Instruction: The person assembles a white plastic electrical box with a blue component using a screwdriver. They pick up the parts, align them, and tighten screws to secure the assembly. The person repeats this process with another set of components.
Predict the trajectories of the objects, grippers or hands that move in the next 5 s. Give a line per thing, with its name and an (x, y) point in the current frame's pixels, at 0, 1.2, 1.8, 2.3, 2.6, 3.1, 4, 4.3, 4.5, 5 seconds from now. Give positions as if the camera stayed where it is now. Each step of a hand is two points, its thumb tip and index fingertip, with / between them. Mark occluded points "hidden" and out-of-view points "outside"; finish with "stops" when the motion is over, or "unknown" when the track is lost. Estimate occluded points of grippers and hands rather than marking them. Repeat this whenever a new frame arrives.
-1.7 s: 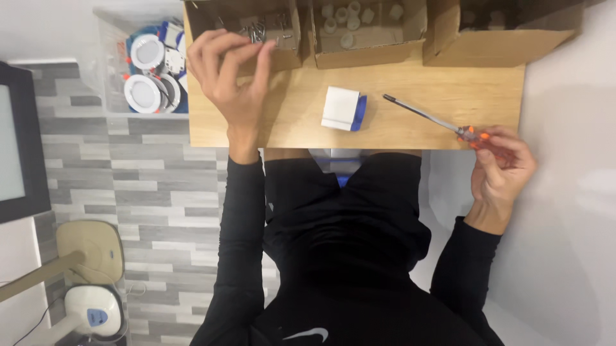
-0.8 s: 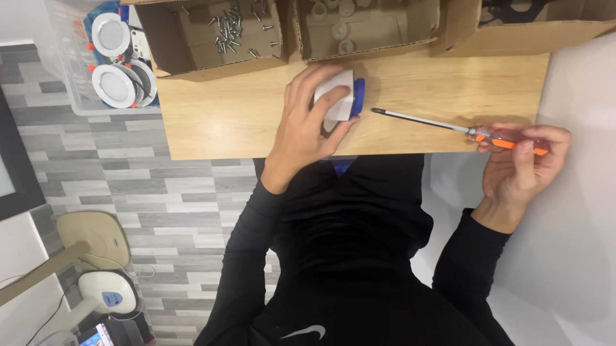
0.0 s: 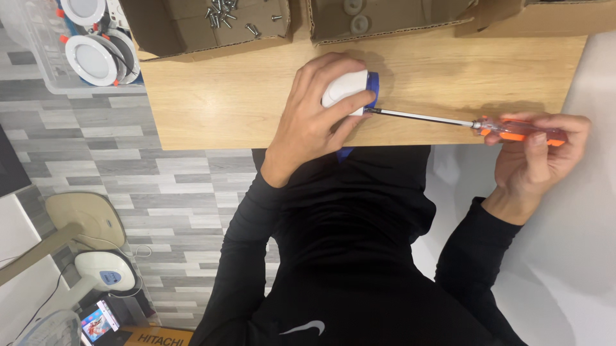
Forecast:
left hand: (368, 109)/(370, 96) (362, 103)/(380, 96) stops
right hand: (535, 129)/(541, 126) (492, 142)/(514, 134) (498, 139)/(509, 128) (511, 131)/(505, 126) (499, 138)/(515, 127) (499, 136)/(514, 127) (512, 121)/(503, 118) (500, 136)/(513, 128) (495, 147)/(514, 119) (506, 136)/(510, 126)

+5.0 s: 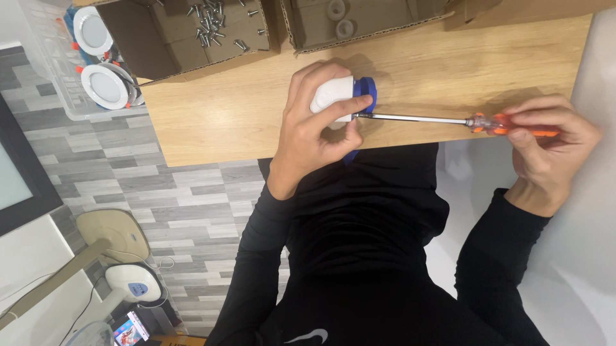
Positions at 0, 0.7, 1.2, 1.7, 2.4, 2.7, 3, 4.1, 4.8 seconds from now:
orange-handled screwdriver: (462, 121) (465, 121) (473, 120) (478, 124) (484, 112) (480, 111) (497, 110) (471, 114) (463, 116)
left hand: (352, 112)/(368, 99) (356, 112)/(367, 99) (362, 109)/(367, 100) (366, 120)/(363, 115) (265, 66)/(250, 75) (360, 119)/(335, 86) (372, 125)/(343, 75) (362, 116)/(358, 94) (358, 119)/(363, 92)
right hand: (510, 128)/(515, 118) (520, 126)/(519, 115) (513, 131)/(529, 138) (523, 136)/(539, 143) (540, 137)/(551, 129) (523, 141)/(552, 127) (566, 121)/(576, 107) (539, 117)/(550, 105) (505, 126)/(526, 112)

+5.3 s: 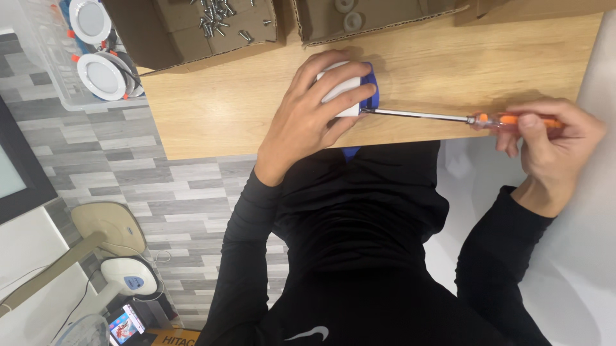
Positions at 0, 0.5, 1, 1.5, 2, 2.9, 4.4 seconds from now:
right hand: (523, 113)/(512, 109) (525, 118)/(509, 105) (517, 132)/(524, 108) (509, 127)/(531, 115) (508, 127)/(520, 119) (496, 131)/(525, 106) (506, 132)/(517, 125)

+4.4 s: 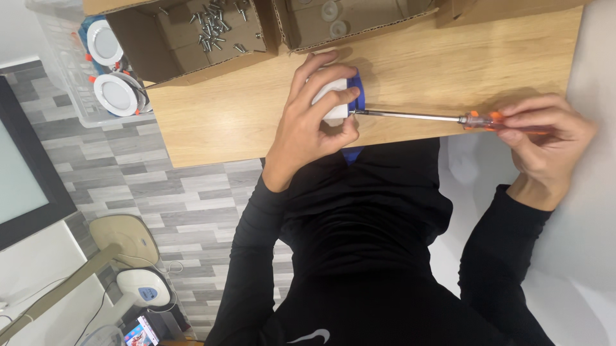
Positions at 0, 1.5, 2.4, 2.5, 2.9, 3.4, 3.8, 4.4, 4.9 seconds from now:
orange-handled screwdriver: (457, 119) (482, 113) (449, 85) (442, 84) (426, 80) (422, 94) (513, 114) stops
white plastic electrical box: (330, 98) (326, 103) (340, 102) (344, 103) (338, 117) (335, 120) (349, 102) stops
blue socket with hinged lid: (356, 92) (350, 102) (357, 100) (357, 98) (358, 104) (356, 107) (363, 120) (384, 121) (153, 171)
black rubber gasket: hidden hidden hidden hidden hidden hidden (376, 117) (405, 107) outside
left hand: (347, 111)/(356, 97) (325, 117)/(316, 115) (368, 134)/(367, 75) (366, 126)/(366, 75) (374, 128)/(369, 74) (378, 143)/(368, 89) (373, 161)/(366, 108) (385, 157)/(377, 101) unknown
right hand: (497, 127)/(507, 120) (541, 125)/(545, 114) (491, 97)/(501, 87) (481, 97)/(491, 88) (455, 87)/(459, 80) (398, 110)/(401, 91) (388, 110)/(381, 90) (415, 103)/(421, 97) outside

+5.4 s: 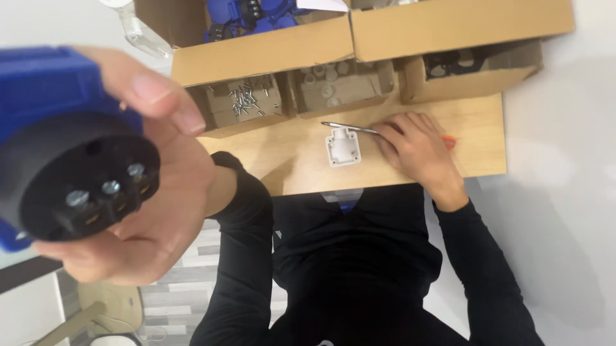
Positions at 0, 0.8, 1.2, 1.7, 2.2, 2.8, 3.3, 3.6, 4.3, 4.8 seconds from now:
orange-handled screwdriver: (380, 132) outside outside outside outside outside outside outside outside outside
blue socket with hinged lid: (67, 149) outside outside outside outside outside outside outside outside outside
left hand: (183, 145)/(149, 62) outside outside outside outside outside outside outside outside outside
right hand: (376, 135)/(375, 128) (424, 7)/outside outside outside outside outside/(359, 17) outside (375, 5)/(337, 20) outside/(383, 20) (391, 3)/(353, 25)

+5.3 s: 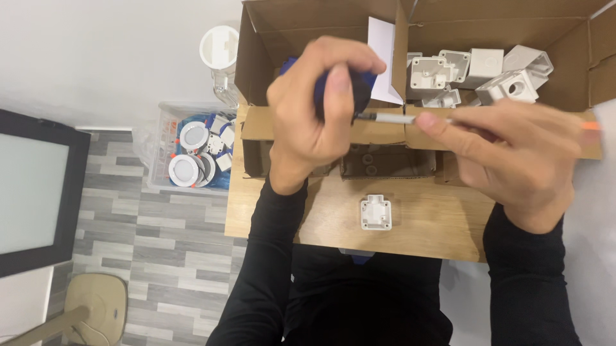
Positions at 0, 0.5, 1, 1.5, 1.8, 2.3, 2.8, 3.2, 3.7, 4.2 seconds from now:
orange-handled screwdriver: (467, 125) (440, 126) (535, 100) (525, 98) (469, 153) (473, 181) (488, 173) (573, 132) (504, 146) (452, 133)
blue socket with hinged lid: (348, 89) (350, 93) (348, 68) (393, 88) (379, 104) (403, 105) (415, 129) (413, 127) (406, 120) (381, 112)
left hand: (338, 68)/(372, 68) (337, 68)/(367, 73) (334, 91)/(361, 44) (428, 115)/(398, 34) (417, 130)/(393, 66) (407, 142)/(441, 53) (400, 151)/(457, 60) (374, 99)/(463, 82) (379, 85)/(450, 74) (343, 95)/(425, 51)
right hand: (481, 110)/(420, 122) (434, 120)/(410, 119) (522, 97)/(522, 76) (501, 86)/(512, 66) (419, 146)/(452, 100) (399, 148)/(441, 114) (405, 167)/(445, 112) (532, 129)/(464, 97) (420, 174)/(448, 92) (382, 154)/(432, 80)

